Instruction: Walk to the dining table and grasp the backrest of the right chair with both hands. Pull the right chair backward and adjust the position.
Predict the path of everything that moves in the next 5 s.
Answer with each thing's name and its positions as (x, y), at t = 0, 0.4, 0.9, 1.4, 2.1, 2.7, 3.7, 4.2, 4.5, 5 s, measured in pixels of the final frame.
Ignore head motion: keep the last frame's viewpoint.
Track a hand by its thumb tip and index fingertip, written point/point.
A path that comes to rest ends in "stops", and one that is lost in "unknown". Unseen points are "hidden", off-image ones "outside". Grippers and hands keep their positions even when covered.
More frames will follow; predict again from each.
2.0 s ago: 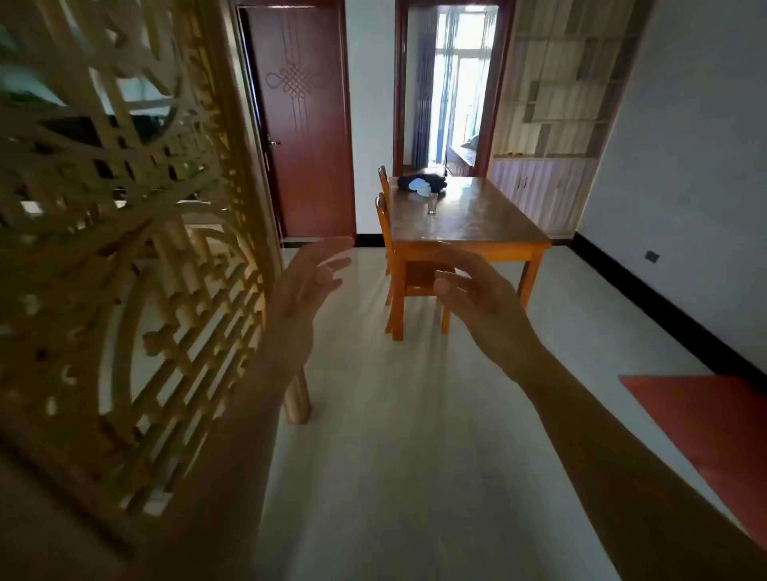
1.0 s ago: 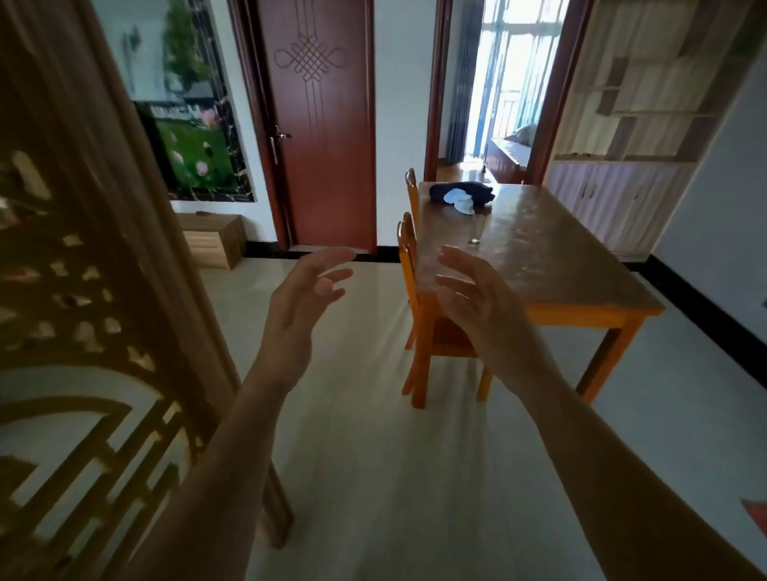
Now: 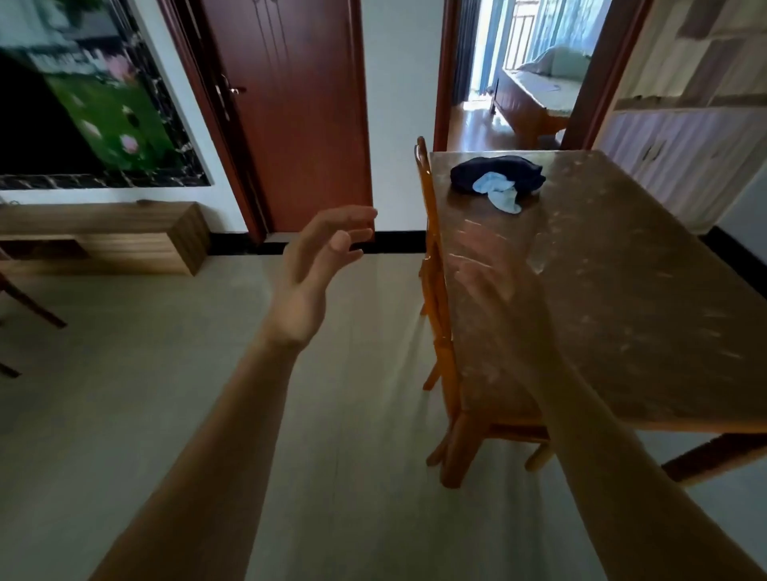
wooden dining chair: (446, 359) (446, 359) (446, 359) (446, 359) (458, 399) (401, 377) (301, 381) (282, 390) (306, 381) (306, 381)
left hand: (346, 216)/(368, 208) (376, 175)/(396, 180) (452, 187)/(464, 208) (404, 268)/(430, 280) (425, 292)/(429, 290) (342, 267)/(339, 255) (173, 270)/(177, 263) (140, 279)/(144, 276) (162, 158)/(189, 155) (234, 93)/(243, 80)
right hand: (456, 268)/(454, 235) (434, 228)/(442, 212) (469, 210)/(488, 213) (417, 257)/(439, 274) (425, 291)/(426, 300) (345, 266)/(334, 261) (175, 274)/(171, 277) (142, 284)/(144, 285) (150, 159)/(174, 171) (222, 92)/(238, 86)

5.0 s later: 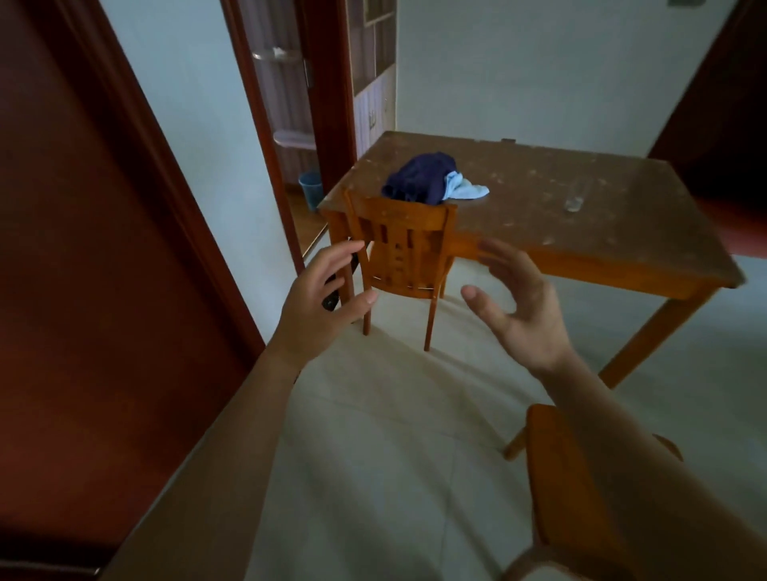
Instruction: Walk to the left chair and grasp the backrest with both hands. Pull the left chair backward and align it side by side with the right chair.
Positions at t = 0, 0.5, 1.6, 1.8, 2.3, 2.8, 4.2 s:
wooden dining chair: (403, 258) (403, 258) (403, 258) (401, 260) (400, 258) (384, 291) (350, 418)
left hand: (373, 286)/(363, 243) (341, 189)/(334, 163) (382, 213)/(389, 204) (391, 212)/(387, 213) (391, 210)/(387, 209) (367, 253)/(359, 251) (268, 458)/(298, 416)
right hand: (459, 285)/(477, 240) (382, 181)/(406, 156) (390, 210)/(396, 201) (394, 212)/(399, 214) (388, 209)/(397, 211) (365, 253)/(372, 249) (329, 474)/(343, 422)

